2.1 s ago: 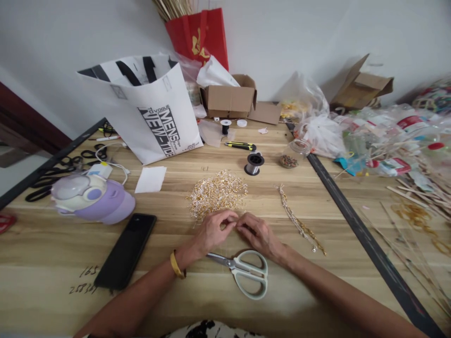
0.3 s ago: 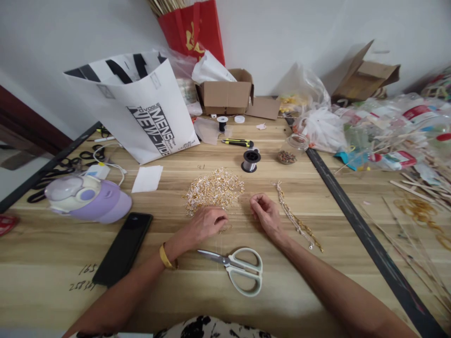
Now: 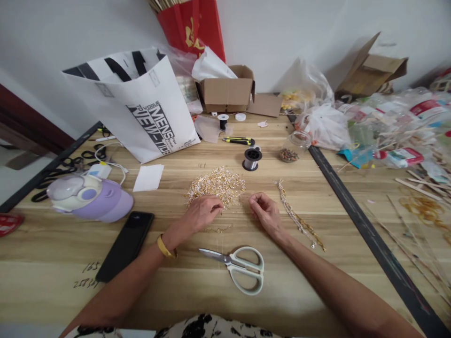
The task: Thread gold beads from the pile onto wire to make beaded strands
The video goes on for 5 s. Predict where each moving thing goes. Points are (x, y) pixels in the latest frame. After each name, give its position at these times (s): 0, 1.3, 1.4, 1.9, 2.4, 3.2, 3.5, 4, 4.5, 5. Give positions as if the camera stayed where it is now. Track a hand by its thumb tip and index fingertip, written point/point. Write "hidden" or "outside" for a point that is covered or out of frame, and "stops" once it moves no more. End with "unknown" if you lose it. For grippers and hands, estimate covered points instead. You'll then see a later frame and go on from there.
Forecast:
small gold bead: hidden hidden hidden hidden hidden hidden hidden hidden (234, 200) (231, 212)
left hand: (222, 209)/(223, 211) (231, 206)/(234, 208) (231, 205)/(233, 209) (227, 203)/(225, 207) (212, 201)/(214, 205) (216, 206)/(218, 209) (218, 204)/(220, 207) (235, 205)/(233, 208) (235, 203)/(234, 206) (233, 214)/(231, 216)
right hand: (250, 200)/(252, 204) (250, 199)/(252, 203) (250, 199)/(252, 203) (245, 206)/(246, 210) (245, 206)/(245, 210) (244, 207)/(245, 210) (244, 207)/(245, 210) (245, 206)/(246, 210) (245, 206)/(246, 210) (240, 221)/(239, 225)

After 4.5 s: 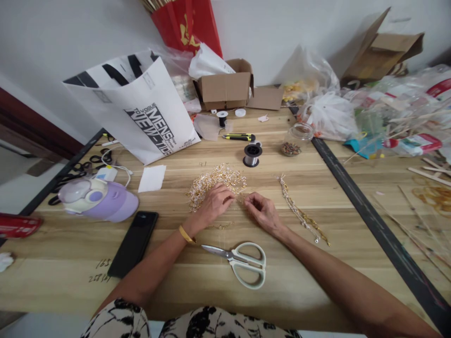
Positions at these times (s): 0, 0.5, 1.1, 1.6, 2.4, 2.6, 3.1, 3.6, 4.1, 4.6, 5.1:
small gold bead: (235, 197) (231, 209) (234, 212) (234, 213) (234, 215) (233, 214) (233, 215) (231, 213) (231, 213) (232, 215) (221, 204)
left hand: (235, 200)/(235, 203) (233, 211)/(231, 213) (235, 214)/(233, 215) (235, 214)/(234, 215) (235, 215)/(232, 218) (235, 216)/(232, 218) (235, 216)/(232, 218) (232, 213)/(230, 216) (232, 213)/(231, 216) (232, 214)/(231, 217) (223, 206)/(222, 207)
right hand: (245, 203)/(247, 206) (240, 218)/(239, 221) (241, 218)/(239, 221) (240, 219)/(239, 222) (239, 219)/(236, 221) (238, 219)/(236, 220) (237, 220)/(235, 220) (240, 215)/(237, 214) (237, 219)/(236, 213) (236, 218)/(233, 219) (242, 205)/(243, 206)

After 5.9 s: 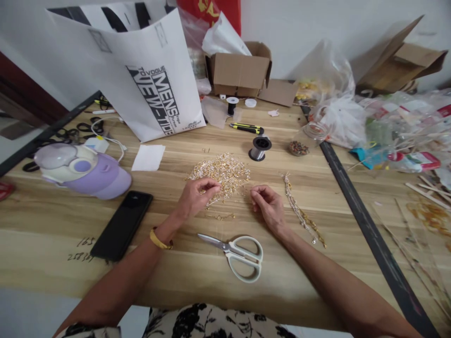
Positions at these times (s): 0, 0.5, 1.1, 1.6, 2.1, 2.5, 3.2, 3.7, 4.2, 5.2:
left hand: (220, 188)/(221, 190) (224, 197)/(224, 201) (225, 200)/(222, 205) (224, 200)/(223, 204) (220, 202)/(222, 202) (217, 204)/(221, 205) (211, 207)/(208, 213) (207, 206)/(205, 211) (200, 204)/(199, 209) (187, 204)/(186, 206)

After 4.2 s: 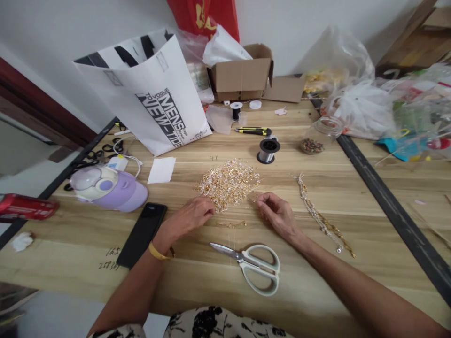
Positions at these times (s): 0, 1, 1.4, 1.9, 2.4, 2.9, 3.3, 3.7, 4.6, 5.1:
small gold bead: hidden hidden hidden hidden hidden hidden (216, 198) (238, 205) (246, 206) (247, 208)
left hand: (210, 212)/(210, 218) (198, 213)/(198, 215) (200, 208)/(199, 212) (199, 205)/(199, 210) (201, 208)/(200, 213) (202, 204)/(202, 210) (214, 200)/(215, 201) (241, 208)/(241, 205) (248, 208)/(247, 205) (248, 210)/(246, 208)
right hand: (258, 203)/(259, 205) (258, 204)/(259, 207) (257, 204)/(259, 207) (257, 204)/(259, 207) (257, 204)/(258, 207) (257, 204)/(258, 207) (257, 205)/(258, 207) (256, 208)/(256, 211) (256, 212)/(254, 215) (255, 212)/(253, 215)

